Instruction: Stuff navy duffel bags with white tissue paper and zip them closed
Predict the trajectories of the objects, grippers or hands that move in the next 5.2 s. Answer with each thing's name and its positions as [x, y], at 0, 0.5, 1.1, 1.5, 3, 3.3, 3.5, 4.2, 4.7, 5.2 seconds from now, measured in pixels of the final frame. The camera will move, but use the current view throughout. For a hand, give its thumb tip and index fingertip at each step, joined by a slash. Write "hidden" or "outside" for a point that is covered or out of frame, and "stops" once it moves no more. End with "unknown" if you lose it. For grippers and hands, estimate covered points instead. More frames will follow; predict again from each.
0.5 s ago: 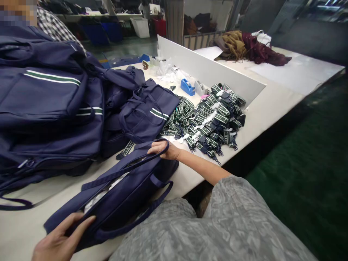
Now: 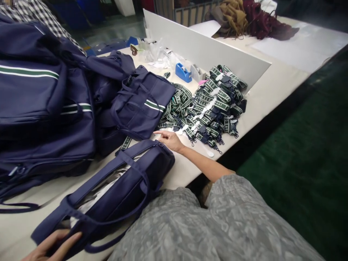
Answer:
navy duffel bag: [109, 197] [114, 197] [118, 184] [118, 188] [119, 194] [109, 197] [104, 199] [97, 197] [105, 191] [113, 199]
crumpled white tissue paper: [98, 194] [98, 194] hidden hidden hidden [87, 200] [86, 199] [86, 186] [92, 178] [108, 200]
right hand: [160, 139]/[155, 134] [151, 147]/[151, 146] [155, 146]/[155, 143] [157, 149]/[154, 146] [158, 152]/[154, 151] [161, 156]/[155, 156] [154, 155]/[151, 149] [146, 152]/[150, 153] [147, 152]/[150, 153] [151, 152]/[154, 153]

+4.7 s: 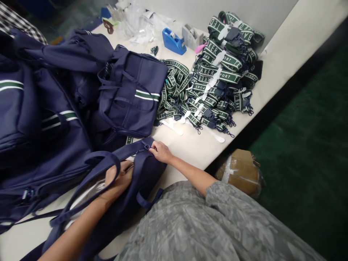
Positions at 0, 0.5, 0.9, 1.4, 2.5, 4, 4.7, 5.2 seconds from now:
navy duffel bag: [114, 199] [124, 206] [125, 202] [126, 202] [128, 200] [123, 202] [115, 213] [114, 219]
crumpled white tissue paper: [92, 196] [111, 222] [106, 221] [100, 230] hidden [98, 213] [119, 203] [119, 203]
left hand: [132, 168]/[133, 171] [142, 166]/[142, 167] [144, 164]/[150, 164] [149, 170]/[152, 164] [153, 166]/[154, 159] [132, 163]/[135, 152] unknown
right hand: [150, 150]/[153, 151] [153, 149]/[157, 150] [153, 150]/[156, 151] [154, 150]/[158, 151] [155, 151]/[159, 152] [156, 153]/[160, 154] [151, 154]/[149, 153] [146, 161]/[153, 158]

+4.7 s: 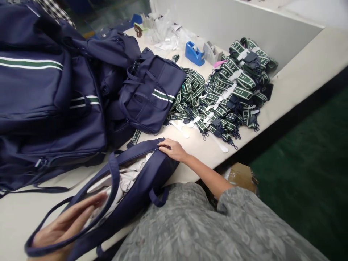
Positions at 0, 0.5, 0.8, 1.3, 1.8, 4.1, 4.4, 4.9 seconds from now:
navy duffel bag: [120, 196] [117, 202] [112, 210] [94, 245] [107, 218] [110, 204] [109, 203] [110, 197]
right hand: [160, 149]/[158, 147] [155, 154]/[161, 152] [155, 156]/[163, 156] [128, 181]/[141, 185] [125, 141]/[133, 146] [146, 158]/[149, 165] [135, 169]/[137, 163] [122, 173]/[123, 174]

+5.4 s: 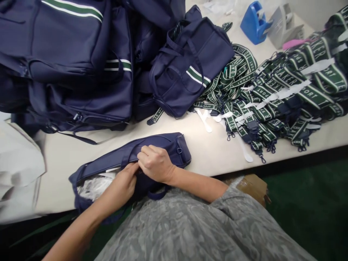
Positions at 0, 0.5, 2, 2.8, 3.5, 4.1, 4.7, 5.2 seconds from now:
navy duffel bag: [130, 171] [133, 168] [130, 160] [124, 163] [127, 162] [125, 169] [125, 163] [128, 162]
right hand: [139, 158]/[141, 161] [143, 162]/[144, 168] [162, 152]/[168, 149] [164, 147]/[163, 149] [158, 150]/[151, 150] [157, 156]/[154, 152] [163, 167]/[166, 152] [161, 166]/[164, 158]

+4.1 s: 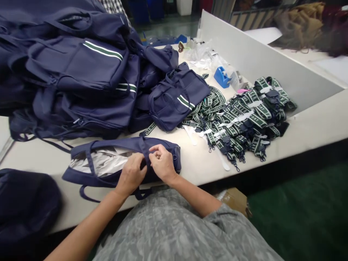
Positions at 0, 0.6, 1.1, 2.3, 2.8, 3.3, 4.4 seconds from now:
navy duffel bag: [122, 163] [124, 158] [125, 159] [127, 157] [128, 161] [129, 167] [125, 168]
left hand: [145, 162]/[147, 160] [149, 153]/[153, 153] [149, 159]/[147, 158] [156, 162]/[153, 163] unknown
right hand: [151, 154]/[150, 151] [155, 165]/[159, 153] [152, 167]/[156, 158] unknown

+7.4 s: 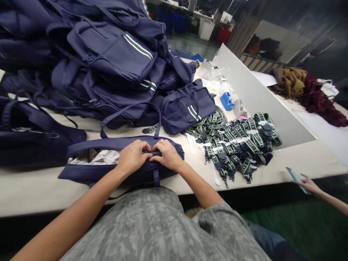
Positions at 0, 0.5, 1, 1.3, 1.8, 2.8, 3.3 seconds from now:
navy duffel bag: [122, 163] [153, 150] [129, 160] [125, 165] [128, 165] [118, 174] [114, 177]
right hand: [150, 160]/[153, 152] [150, 160]/[156, 150] [151, 161]/[156, 155] [151, 162]/[157, 157] [142, 164]/[147, 161] [150, 164]/[154, 160] [130, 175]/[129, 171]

